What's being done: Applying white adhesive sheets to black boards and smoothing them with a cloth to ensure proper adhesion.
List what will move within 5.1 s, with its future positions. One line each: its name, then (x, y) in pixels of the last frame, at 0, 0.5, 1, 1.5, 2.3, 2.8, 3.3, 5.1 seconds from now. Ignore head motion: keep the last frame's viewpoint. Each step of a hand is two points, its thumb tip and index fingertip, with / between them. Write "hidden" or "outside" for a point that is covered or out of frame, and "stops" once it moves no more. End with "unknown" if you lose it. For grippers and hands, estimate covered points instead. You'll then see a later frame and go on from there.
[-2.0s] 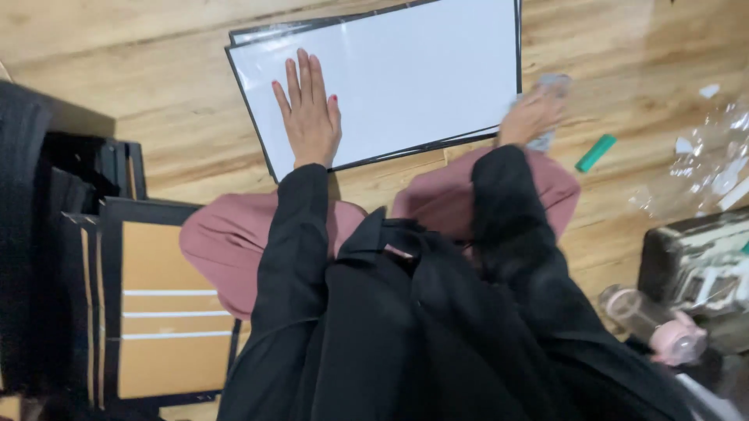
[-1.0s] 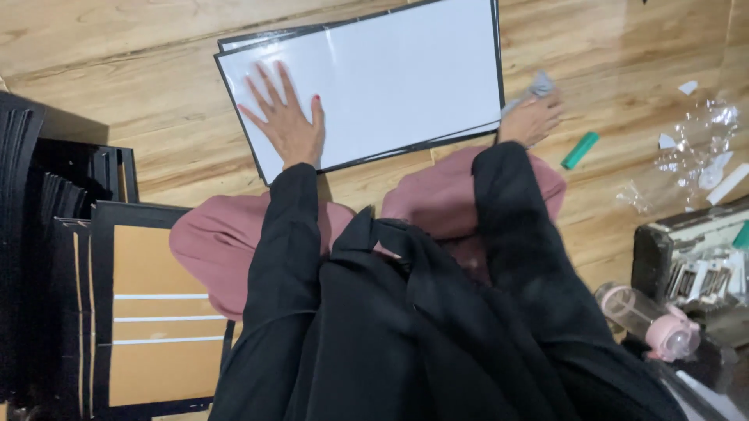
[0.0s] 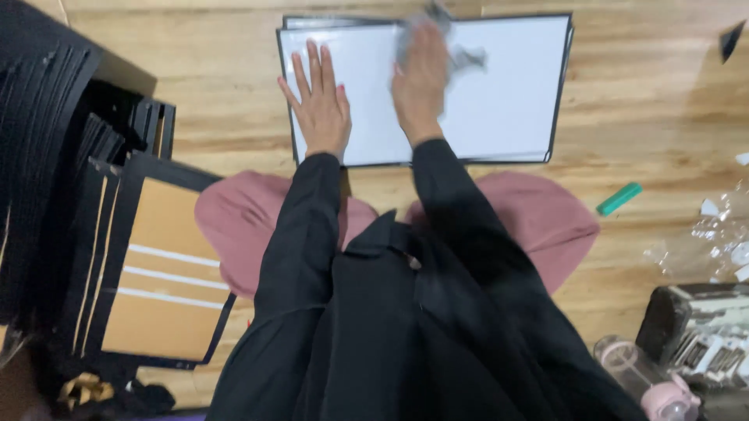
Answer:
gray cloth: (438, 47) (411, 94) (439, 107) (480, 122) (268, 153) (201, 163) (548, 120) (513, 158)
black-edged brown board: (167, 269) (167, 269) (167, 269) (167, 269) (177, 282) (108, 215) (427, 100) (431, 98)
left hand: (337, 85)/(324, 46) (335, 85)/(319, 49) (338, 87)/(322, 50) (325, 77)/(295, 47) (151, 199)/(126, 182) (89, 180)/(44, 157) (314, 32)/(295, 5) unknown
right hand: (408, 64)/(422, 33) (371, 120)/(383, 80) (411, 116)/(426, 80) (440, 133)/(469, 109) (278, 162)/(253, 141) (167, 120)/(188, 117) (557, 82)/(570, 81) (558, 133)/(600, 129)

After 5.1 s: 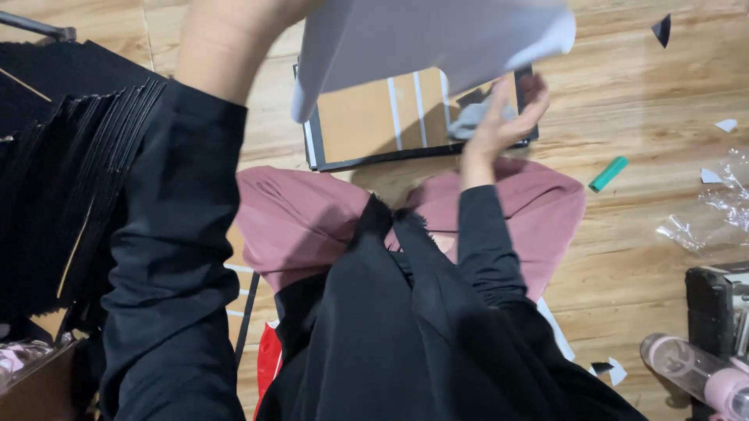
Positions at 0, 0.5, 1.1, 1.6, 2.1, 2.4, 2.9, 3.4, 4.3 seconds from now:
gray cloth: (474, 119) (469, 127) (511, 125) (524, 124) (524, 125) (536, 113) (543, 105) stops
white adhesive sheet: hidden (409, 91) (430, 97) (415, 96) (416, 112) stops
right hand: (502, 89)/(535, 80) (486, 93)/(502, 83) (480, 103)/(500, 103) (504, 97)/(519, 85) (496, 96)/(520, 99) (520, 90)/(533, 88) (517, 89)/(537, 86) (517, 89)/(543, 84) (518, 89)/(538, 90)

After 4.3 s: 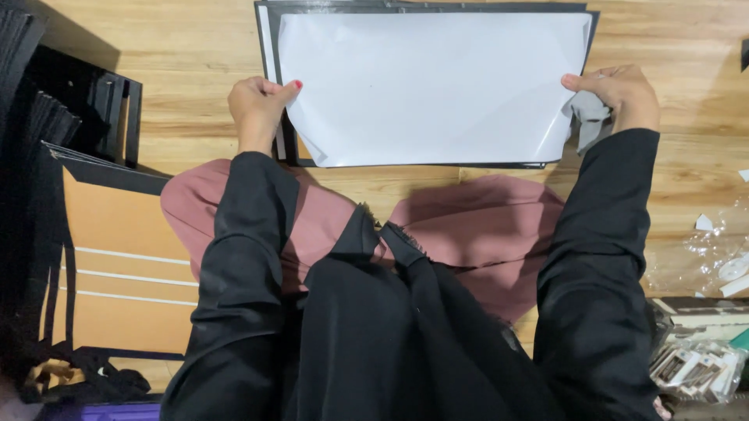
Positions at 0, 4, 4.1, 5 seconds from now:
gray cloth: (589, 115) (525, 37) (587, 43) (426, 46)
left hand: (298, 85)/(281, 99) (312, 136)/(299, 40) (309, 140)/(294, 43) (276, 105)/(273, 32)
right hand: (561, 83)/(583, 90) (523, 36)/(519, 11) (551, 24)/(581, 2) (415, 46)/(422, 28)

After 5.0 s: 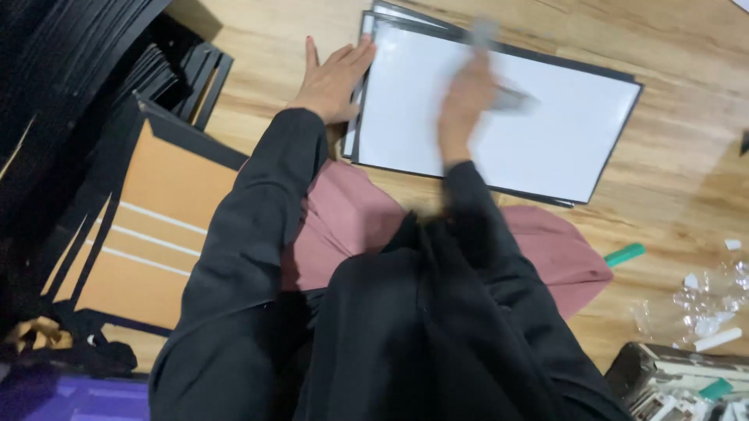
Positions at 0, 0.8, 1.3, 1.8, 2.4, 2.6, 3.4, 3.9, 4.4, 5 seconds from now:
gray cloth: (491, 80) (555, 158) (420, 27) (503, 77) (522, 138) (529, 131) (596, 187) (605, 163) (568, 193) (631, 220)
stack of white-lined black boards: (396, 14) (396, 14) (396, 14) (396, 14) (396, 14) (396, 14) (396, 14) (489, 101) (470, 136) (585, 159)
black-edged brown board: (491, 111) (491, 111) (491, 111) (491, 111) (491, 111) (491, 111) (491, 111) (494, 103) (473, 142) (587, 169)
white adhesive sheet: (491, 113) (491, 113) (491, 113) (491, 113) (491, 113) (491, 113) (491, 113) (495, 103) (474, 142) (588, 171)
left hand: (355, 105)/(372, 40) (372, 117)/(374, 36) (367, 118)/(348, 10) (368, 124)/(389, 29) (368, 124)/(392, 29) (366, 122)/(388, 29) (379, 128)/(397, 28) (378, 76)/(340, 40) (368, 56)/(324, 36) (403, 88)/(394, 61)
right hand: (482, 77)/(490, 64) (525, 149)/(554, 135) (365, 64)/(362, 29) (455, 88)/(470, 57) (481, 132)/(511, 104) (489, 128)/(517, 101) (594, 168)/(620, 177) (619, 125)/(608, 137) (558, 164)/(578, 166) (633, 194)/(673, 182)

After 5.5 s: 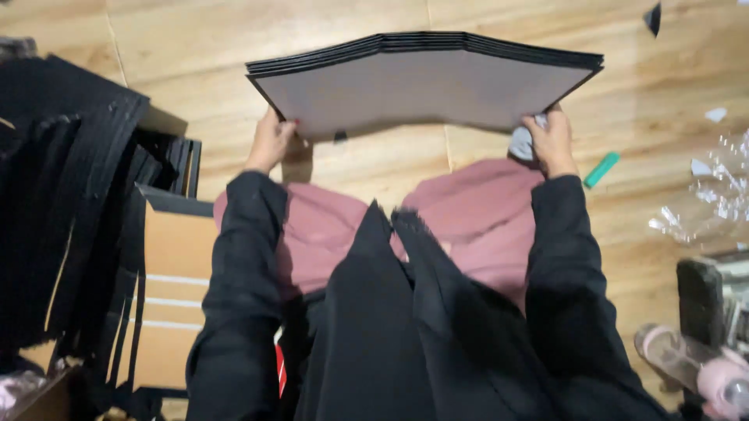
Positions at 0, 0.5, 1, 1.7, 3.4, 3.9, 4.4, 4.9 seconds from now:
gray cloth: (524, 140) (537, 133) (454, 145) (227, 177) (404, 124) (497, 94) (446, 116) (540, 98)
stack of white-lined black boards: (421, 82) (412, 93) (381, 113) (381, 113) hidden hidden hidden hidden
black-edged brown board: (421, 87) (412, 93) (381, 113) (381, 113) hidden hidden hidden hidden
white adhesive sheet: (421, 87) (412, 93) (381, 113) (381, 113) hidden hidden hidden hidden
black-edged brown board: (173, 295) (173, 295) (201, 295) (136, 216) (412, 91) stops
white adhesive sheet: hidden hidden hidden hidden hidden hidden (345, 71) (418, 97)
left hand: (289, 121)/(288, 105) (308, 128)/(296, 130) (207, 222)/(188, 193) unknown

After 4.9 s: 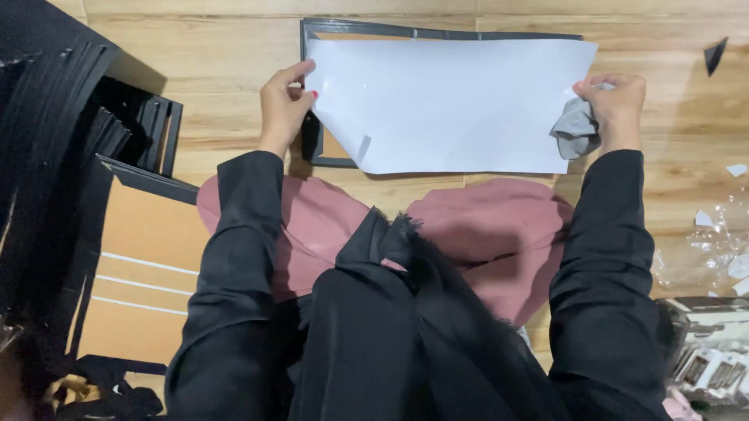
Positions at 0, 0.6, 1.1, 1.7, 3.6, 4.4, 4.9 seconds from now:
gray cloth: (576, 129) (574, 124) (574, 122) (578, 122) (385, 70) (351, 16) (538, 98)
left hand: (312, 94)/(312, 63) (317, 80)/(314, 44) (317, 82)/(315, 46) (316, 84)/(314, 49) (353, 161)/(330, 65) (353, 159)/(314, 65) (355, 148)/(313, 68)
right hand: (573, 87)/(587, 86) (565, 87)/(579, 87) (562, 87)/(578, 87) (565, 87)/(579, 88) (357, 72)/(379, 33) (302, 16)/outside (524, 98)/(543, 74)

